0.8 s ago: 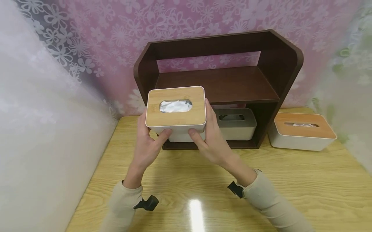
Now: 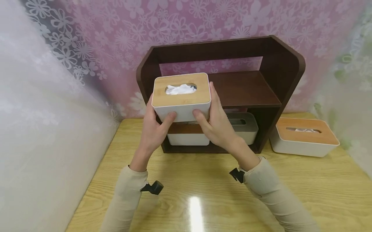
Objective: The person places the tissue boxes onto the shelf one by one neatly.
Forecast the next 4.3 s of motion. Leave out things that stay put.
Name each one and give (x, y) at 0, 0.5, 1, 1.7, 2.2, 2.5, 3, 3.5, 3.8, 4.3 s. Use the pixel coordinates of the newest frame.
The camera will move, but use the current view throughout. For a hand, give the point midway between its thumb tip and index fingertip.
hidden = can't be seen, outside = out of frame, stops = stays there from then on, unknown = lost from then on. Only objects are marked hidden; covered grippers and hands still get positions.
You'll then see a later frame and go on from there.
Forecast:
small white tissue box with bamboo lid: (181, 97) (182, 91) (181, 90) (180, 89) (182, 87) (182, 86) (182, 84) (180, 81) (180, 80) (180, 78)
left hand: (174, 100) (171, 98) (171, 99) (171, 98) (168, 98) (169, 95) (168, 92) (168, 89) (167, 87) (168, 85)
right hand: (207, 96) (207, 90) (205, 91) (203, 90) (207, 89) (205, 90) (204, 88) (202, 85) (201, 83) (201, 82)

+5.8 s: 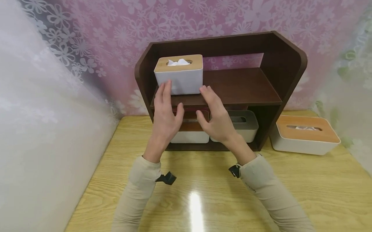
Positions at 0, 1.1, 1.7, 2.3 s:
left hand: (180, 92) (204, 108) (250, 136) (282, 146)
right hand: (203, 100) (239, 122) (297, 125) (326, 121)

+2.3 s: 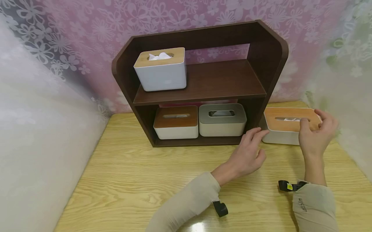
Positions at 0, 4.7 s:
large white tissue box with orange wooden lid: (292, 126) (252, 99)
left hand: (268, 139) (217, 126)
right hand: (312, 113) (284, 114)

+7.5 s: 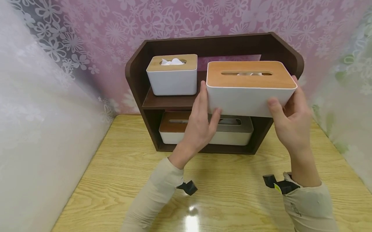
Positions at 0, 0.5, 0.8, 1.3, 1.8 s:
large white tissue box with orange wooden lid: (249, 88) (246, 86) (245, 84) (243, 78) (241, 75)
left hand: (215, 96) (215, 92) (213, 91) (210, 90) (211, 88)
right hand: (281, 88) (276, 86) (274, 86) (273, 87) (272, 83)

